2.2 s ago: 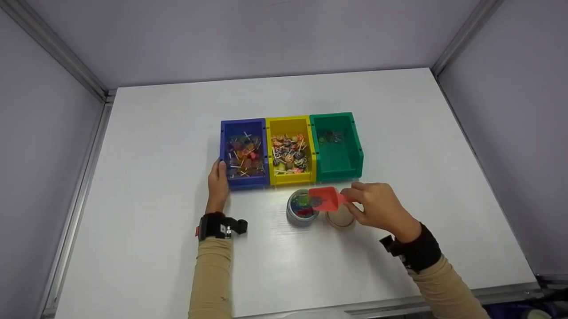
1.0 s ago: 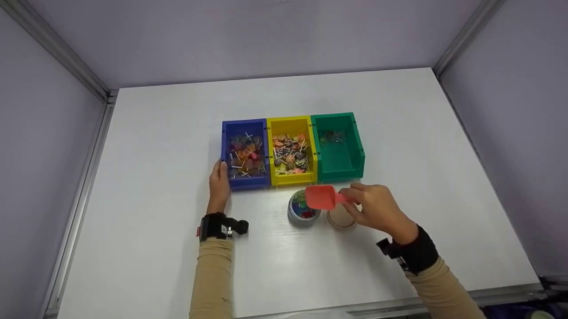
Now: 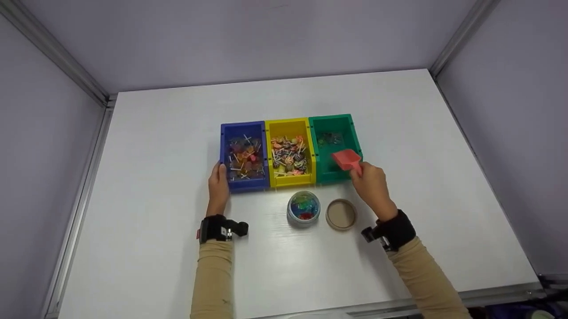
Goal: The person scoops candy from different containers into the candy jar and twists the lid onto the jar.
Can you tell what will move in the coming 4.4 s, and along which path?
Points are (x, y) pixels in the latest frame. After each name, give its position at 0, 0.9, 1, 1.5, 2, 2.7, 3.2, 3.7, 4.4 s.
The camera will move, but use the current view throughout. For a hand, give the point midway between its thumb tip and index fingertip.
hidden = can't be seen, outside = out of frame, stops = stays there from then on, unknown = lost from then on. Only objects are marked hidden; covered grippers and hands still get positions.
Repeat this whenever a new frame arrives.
red plastic scoop: (349, 161) (344, 158) (344, 157) (342, 152) (341, 145) (339, 141) stops
right hand: (355, 172) (345, 165) (345, 164) (344, 161) (343, 155) (339, 154) (340, 154) stops

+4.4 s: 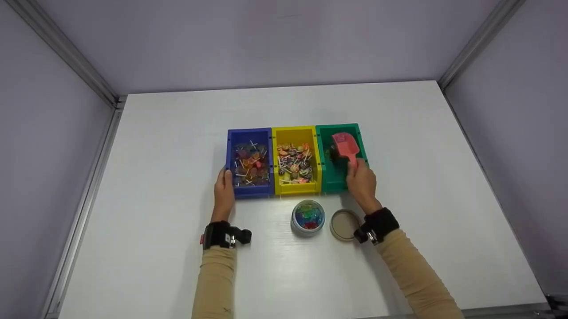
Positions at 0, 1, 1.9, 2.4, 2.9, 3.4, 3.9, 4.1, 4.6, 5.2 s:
red plastic scoop: (348, 149) (354, 162) (344, 195) (340, 213) (338, 213) (335, 212) (335, 211) (340, 210) (342, 211) (349, 193)
right hand: (351, 162) (362, 177) (361, 204) (355, 216) (353, 215) (348, 212) (349, 211) (354, 211) (357, 212) (364, 197)

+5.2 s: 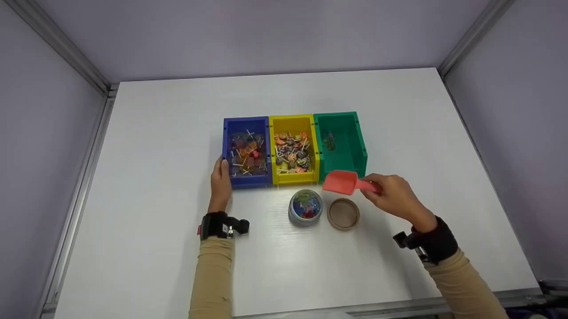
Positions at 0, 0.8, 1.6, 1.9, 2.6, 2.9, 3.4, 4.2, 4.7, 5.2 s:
red plastic scoop: (347, 183) (352, 163) (346, 158) (345, 156) (342, 154) (340, 150) (339, 146) (342, 145) (344, 147) (347, 155)
right hand: (362, 186) (362, 167) (353, 165) (351, 162) (350, 161) (346, 159) (345, 157) (348, 158) (351, 160) (358, 168)

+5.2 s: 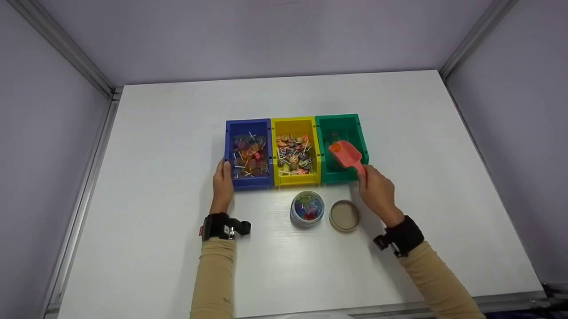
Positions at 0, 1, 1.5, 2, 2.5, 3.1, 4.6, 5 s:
red plastic scoop: (349, 157) (338, 191) (334, 204) (332, 204) (329, 203) (339, 198) (348, 162) (348, 162)
right hand: (359, 170) (357, 200) (353, 208) (349, 207) (344, 205) (353, 200) (355, 166) (355, 168)

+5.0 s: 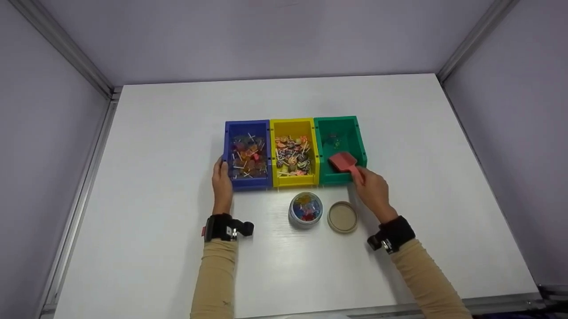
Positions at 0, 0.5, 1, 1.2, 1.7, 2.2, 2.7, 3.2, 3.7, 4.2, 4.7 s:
beige round jar lid: (343, 217) (343, 217) (343, 217) (343, 217) (343, 217) (342, 217) (340, 215) (339, 213) (337, 204) (333, 196) (324, 187)
left hand: (225, 158) (222, 167) (266, 187) (284, 194) (304, 206) stops
right hand: (354, 169) (353, 171) (354, 173) (358, 174) (362, 189) (346, 206) (338, 212) (337, 211) (336, 199) (333, 187) (325, 180)

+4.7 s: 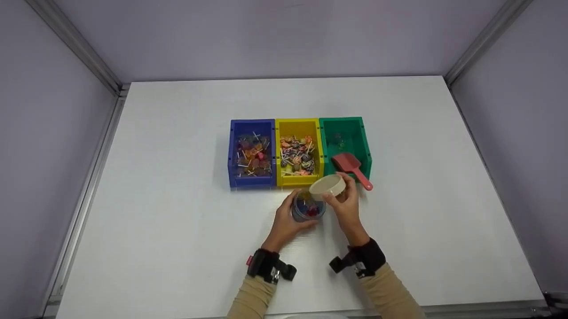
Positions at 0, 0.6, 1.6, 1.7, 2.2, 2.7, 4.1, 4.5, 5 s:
beige round jar lid: (328, 187) (311, 196) (311, 202) stops
right hand: (329, 181) (315, 194) (312, 203) (312, 204) (310, 202) (307, 200) (310, 202) (306, 204) (306, 200)

